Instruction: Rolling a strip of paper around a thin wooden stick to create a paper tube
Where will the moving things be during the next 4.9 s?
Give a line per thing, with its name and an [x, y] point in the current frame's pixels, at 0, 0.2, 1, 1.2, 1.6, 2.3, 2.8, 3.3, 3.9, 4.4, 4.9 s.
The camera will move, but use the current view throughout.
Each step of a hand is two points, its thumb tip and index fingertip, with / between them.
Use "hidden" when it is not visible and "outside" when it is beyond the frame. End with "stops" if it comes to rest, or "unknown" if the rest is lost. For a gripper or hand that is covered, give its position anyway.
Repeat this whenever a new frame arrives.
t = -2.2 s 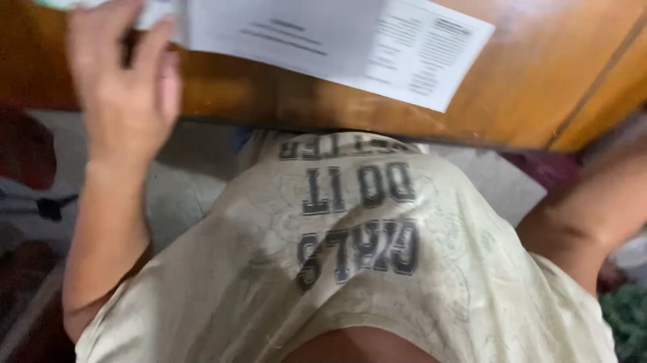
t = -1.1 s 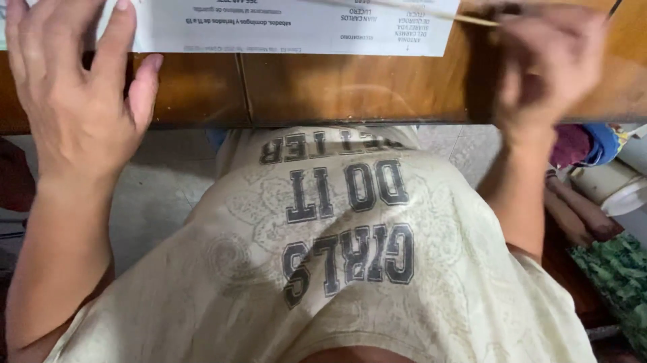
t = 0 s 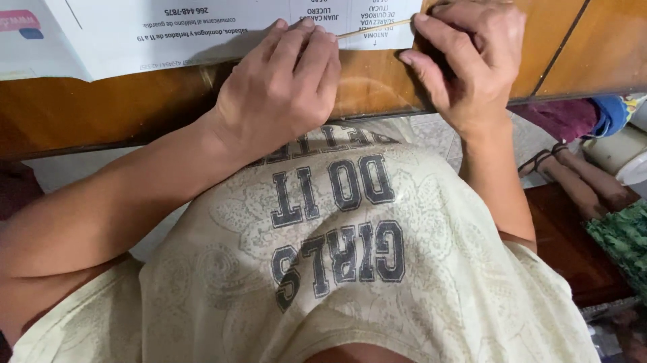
long printed newspaper strip: [96, 38] [95, 35] [78, 42] [86, 42] [93, 46] [106, 69] [112, 62] [115, 61] [98, 61] stops
thin wooden stick: [366, 31] [368, 32] [352, 34] [356, 27] [362, 26] [333, 44] [347, 45] [350, 41] [339, 39] stops
left hand: [317, 35]/[325, 38] [321, 35]/[317, 40] [321, 31]/[304, 43] [314, 30]/[305, 39] [328, 41]/[325, 32] [306, 55]/[313, 50] [326, 57]/[324, 48] [329, 49]/[326, 39] [323, 48]/[320, 30] [307, 64]/[326, 25] [306, 50]/[319, 29]
right hand: [407, 55]/[422, 19] [394, 63]/[409, 15] [405, 16]/[415, 19] [404, 14]/[418, 28] [409, 10]/[427, 19] [346, 40]/[365, 31] [362, 30]/[377, 36] [360, 27]/[378, 32] [335, 63]/[345, 34] [335, 78]/[344, 34] [361, 47]/[367, 37]

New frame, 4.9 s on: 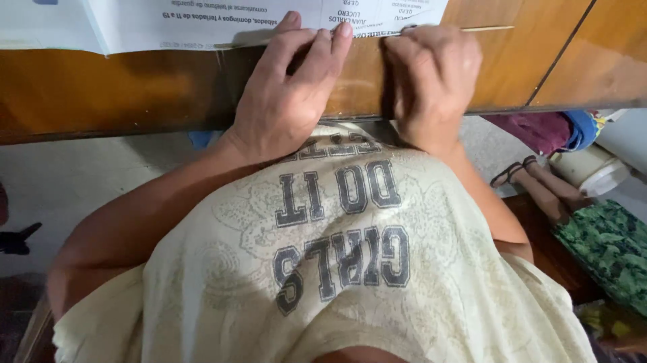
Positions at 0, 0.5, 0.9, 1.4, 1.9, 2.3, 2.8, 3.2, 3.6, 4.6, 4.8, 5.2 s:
long printed newspaper strip: [106, 25] outside outside outside outside outside outside outside outside outside outside [90, 2]
thin wooden stick: [366, 37] [387, 48] [391, 57] [386, 49] [388, 42] [387, 46] [394, 51] [396, 48] [399, 45] [343, 38] [341, 39] [354, 26]
left hand: [328, 41]/[346, 21] [342, 47]/[337, 41] [351, 54]/[346, 50] [346, 45]/[341, 40] [328, 39]/[343, 47] [342, 53]/[339, 44] [349, 75]/[360, 53] [350, 77]/[358, 48] [351, 66]/[363, 13] [331, 44]/outside [331, 29]/outside [319, 42]/[345, 10]
right hand: [387, 44]/[394, 35] [369, 49]/[386, 42] [368, 62]/[378, 45] [398, 40]/[423, 32] [425, 29]/[440, 30] [429, 29]/[440, 40] [365, 79]/[371, 52] [361, 88]/[373, 44] [359, 93]/[370, 43] [322, 93]/[348, 30] [323, 94]/[346, 34] [400, 55]/[398, 23]

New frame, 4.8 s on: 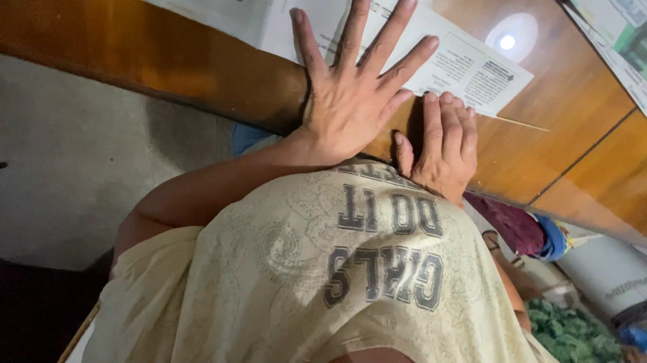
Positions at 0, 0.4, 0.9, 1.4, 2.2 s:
long printed newspaper strip: [275, 18] [266, 17] [269, 31] [271, 33] [268, 22]
thin wooden stick: [430, 100] [439, 94] [428, 94] [408, 84] [416, 88]
left hand: [420, 92]/[443, 37] [404, 98]/[438, 82] [399, 96]/[430, 82] [408, 98]/[423, 86] [395, 67]/[374, 53]
right hand: [399, 135]/[433, 98] [467, 125]/[474, 102] [513, 101]/[509, 110] [415, 124]/[430, 93] [403, 124]/[437, 86]

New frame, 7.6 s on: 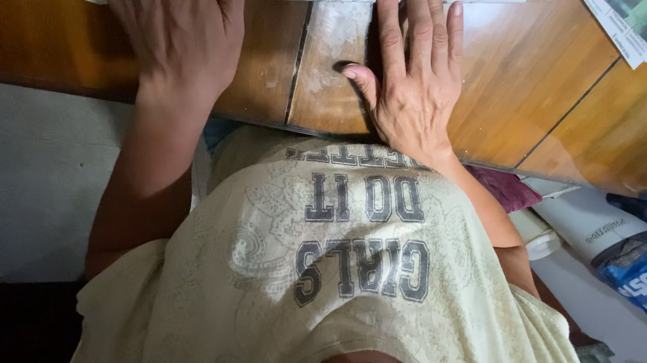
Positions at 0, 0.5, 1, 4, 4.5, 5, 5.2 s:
right hand: [344, 68]/outside [375, 13]/outside outside [510, 54]/[504, 52] [513, 40]/[499, 54] [643, 19]/outside outside

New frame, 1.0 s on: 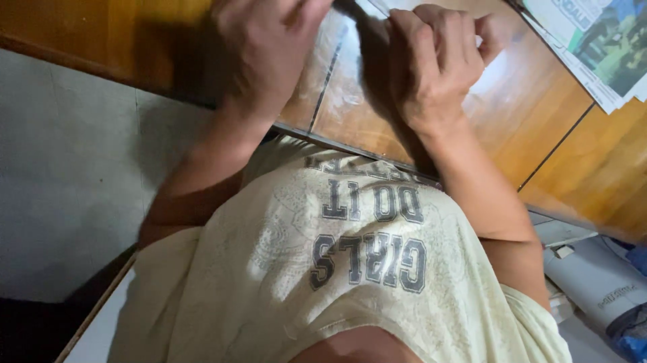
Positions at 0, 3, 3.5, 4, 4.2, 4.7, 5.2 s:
long printed newspaper strip: [374, 8] outside outside outside outside stops
thin wooden stick: hidden [420, 25] [422, 20] [482, 9] [480, 11] [484, 20] [497, 14]
right hand: [385, 11]/[402, 10] [499, 84]/[494, 84] [500, 76]/[490, 87] [596, 69]/[629, 34] [605, 72]/[643, 44] [628, 72]/[626, 49] [623, 75]/outside

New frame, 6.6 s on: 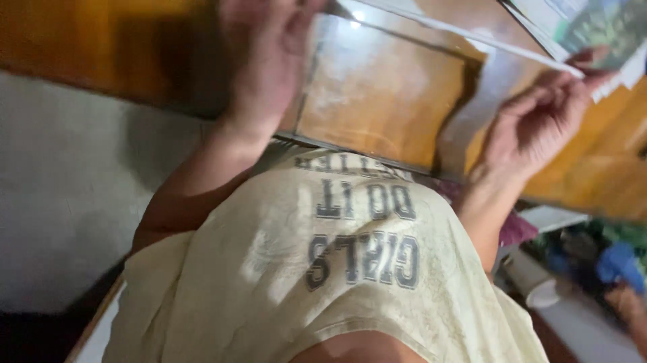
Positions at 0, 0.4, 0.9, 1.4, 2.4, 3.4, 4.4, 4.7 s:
long printed newspaper strip: [374, 6] [332, 7] [360, 23] [322, 18] [201, 2] [198, 11] [187, 14] [182, 11]
thin wooden stick: [475, 37] [476, 46] [475, 56] [540, 122] outside outside stops
left hand: [309, 17]/outside outside outside [202, 5]/[182, 3] [329, 67]/[327, 51] [324, 75]/[313, 68] [344, 114]/[342, 35] [348, 116]/[364, 107]
right hand: [580, 90]/[609, 71] [578, 93]/[592, 63] [574, 96]/[584, 73] [595, 158]/[590, 161] outside [346, 117]/[333, 98] [394, 129]/[382, 111] [394, 116]/[383, 109]

